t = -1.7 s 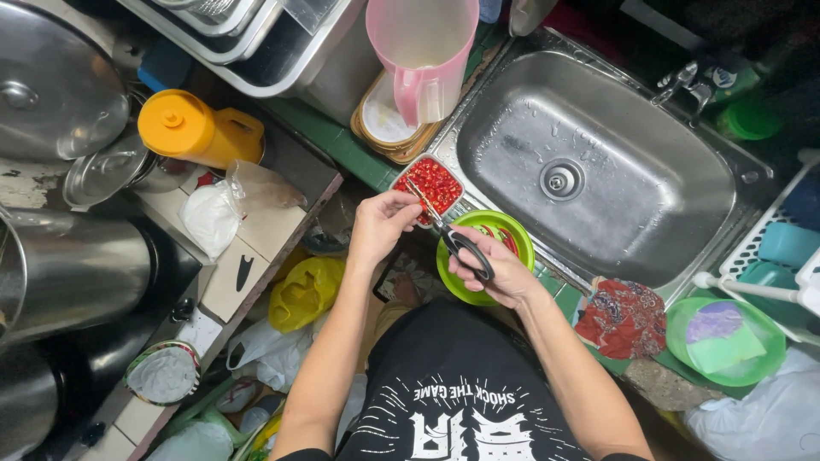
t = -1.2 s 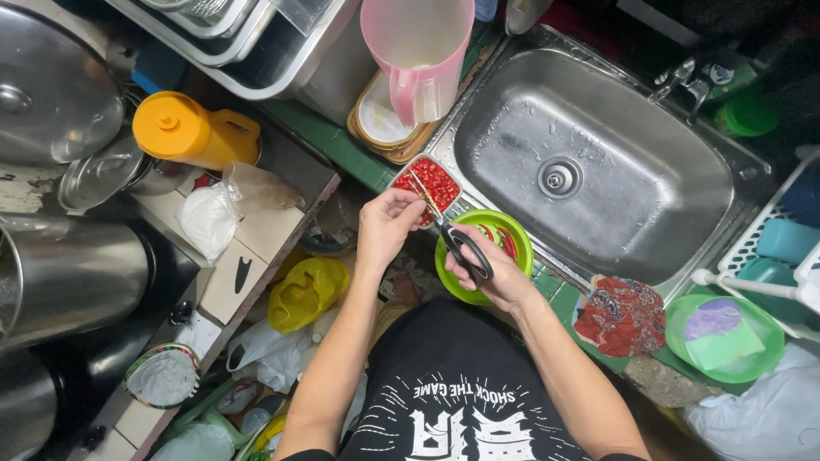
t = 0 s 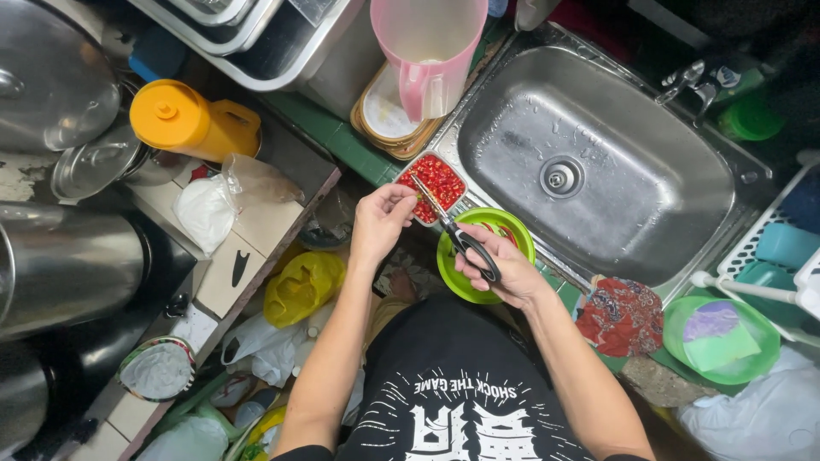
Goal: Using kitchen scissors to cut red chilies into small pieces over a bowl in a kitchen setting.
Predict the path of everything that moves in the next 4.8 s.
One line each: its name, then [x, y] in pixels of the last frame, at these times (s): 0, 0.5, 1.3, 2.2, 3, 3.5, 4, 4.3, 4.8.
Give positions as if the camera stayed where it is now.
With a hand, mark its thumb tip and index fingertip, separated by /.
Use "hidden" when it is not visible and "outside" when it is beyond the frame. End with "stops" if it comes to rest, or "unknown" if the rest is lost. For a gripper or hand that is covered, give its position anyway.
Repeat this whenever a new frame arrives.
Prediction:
black-handled kitchen scissors: [452, 229] [495, 222] [522, 240] [594, 258] [584, 256] [569, 258] [469, 253] [453, 237] [451, 232]
small bunch of red chilies: hidden hidden hidden hidden [495, 234] [490, 259] [416, 213] stops
left hand: [413, 199]/[416, 194] [348, 269]/[348, 264] [414, 259]/[420, 246] [509, 259]/[502, 245] [514, 270]/[514, 254] [496, 266]/[490, 252] [420, 214]/[404, 205] [406, 206]/[398, 203] [408, 199]/[405, 195]
right hand: [467, 253]/[453, 230] [512, 247]/[499, 219] [541, 266]/[525, 261] [610, 287]/[597, 278] [602, 284]/[585, 254] [585, 287]/[567, 253] [495, 276]/[466, 249] [470, 261]/[450, 236] [469, 246]/[451, 226]

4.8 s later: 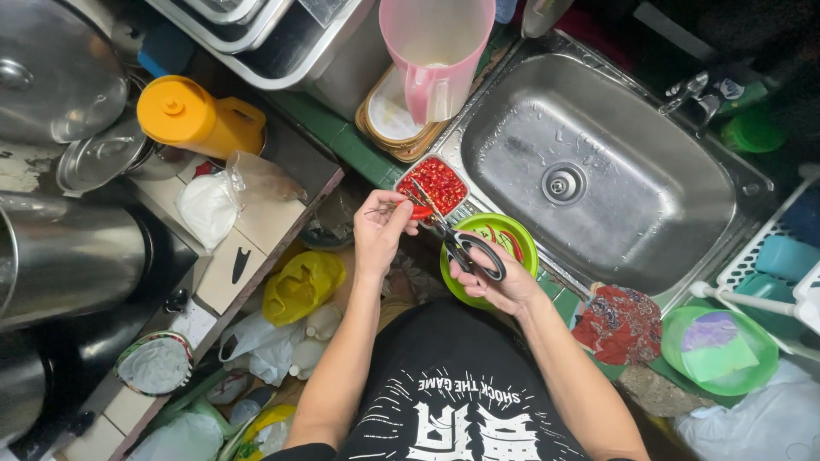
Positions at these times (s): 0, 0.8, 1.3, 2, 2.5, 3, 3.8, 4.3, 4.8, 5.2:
left hand: [409, 202]/[407, 199] [407, 201]/[405, 199] [410, 202]/[410, 198] [407, 197]/[407, 189] [420, 203]/[421, 197] [420, 199]/[418, 192] [413, 196]/[412, 190] [419, 199]/[417, 192] stops

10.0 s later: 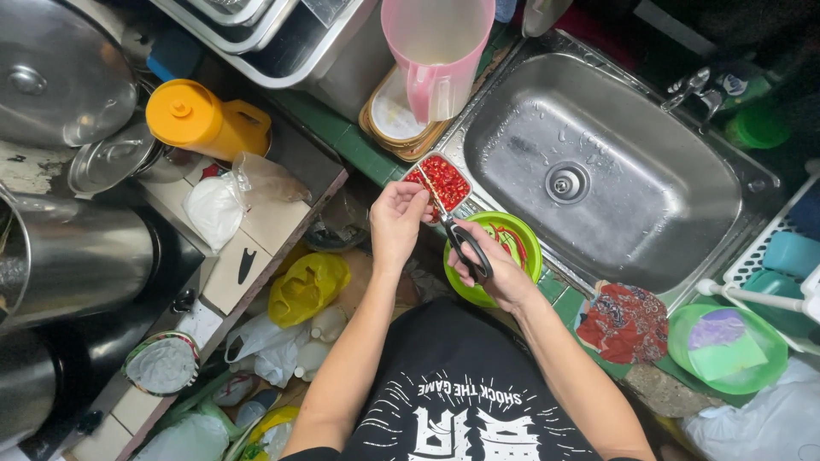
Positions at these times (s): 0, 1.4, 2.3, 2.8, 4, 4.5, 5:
black-handled kitchen scissors: [451, 225] [458, 230] [469, 226] [498, 224] [598, 257] [591, 260] [587, 249]
small bunch of red chilies: [428, 196] [426, 200] [369, 217] [329, 228] hidden hidden hidden
left hand: [424, 194]/[422, 189] [427, 202]/[418, 197] [365, 218]/[360, 213] [323, 231]/[321, 220] [504, 236]/[496, 238] [497, 240]/[500, 242] [516, 249]/[509, 247]
right hand: [462, 244]/[445, 226] [471, 245]/[453, 230] [480, 243]/[465, 223] [510, 247]/[496, 218] [614, 285]/[593, 249] [608, 286]/[589, 252] [602, 278]/[584, 243]

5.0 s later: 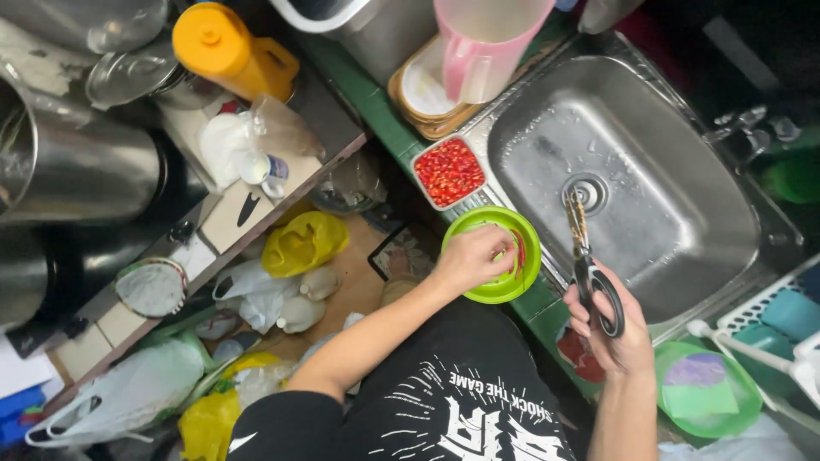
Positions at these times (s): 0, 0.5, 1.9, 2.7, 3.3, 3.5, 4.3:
black-handled kitchen scissors: [586, 266] [574, 262] [568, 254] [561, 229] [515, 218] [489, 215] [491, 231]
small bunch of red chilies: hidden hidden [517, 261] hidden hidden [510, 241] [415, 234]
left hand: [515, 251]/[509, 247] [471, 223]/[478, 215] [516, 252]/[529, 249] [515, 266]/[517, 261] [517, 265]/[515, 246] [513, 267]/[517, 256] [409, 245]/[411, 227]
right hand: [594, 297]/[584, 260] [583, 291]/[573, 256] [575, 280]/[568, 247] [571, 246]/[563, 221] [519, 237]/[509, 199] [505, 248]/[499, 205] [486, 253]/[486, 220]

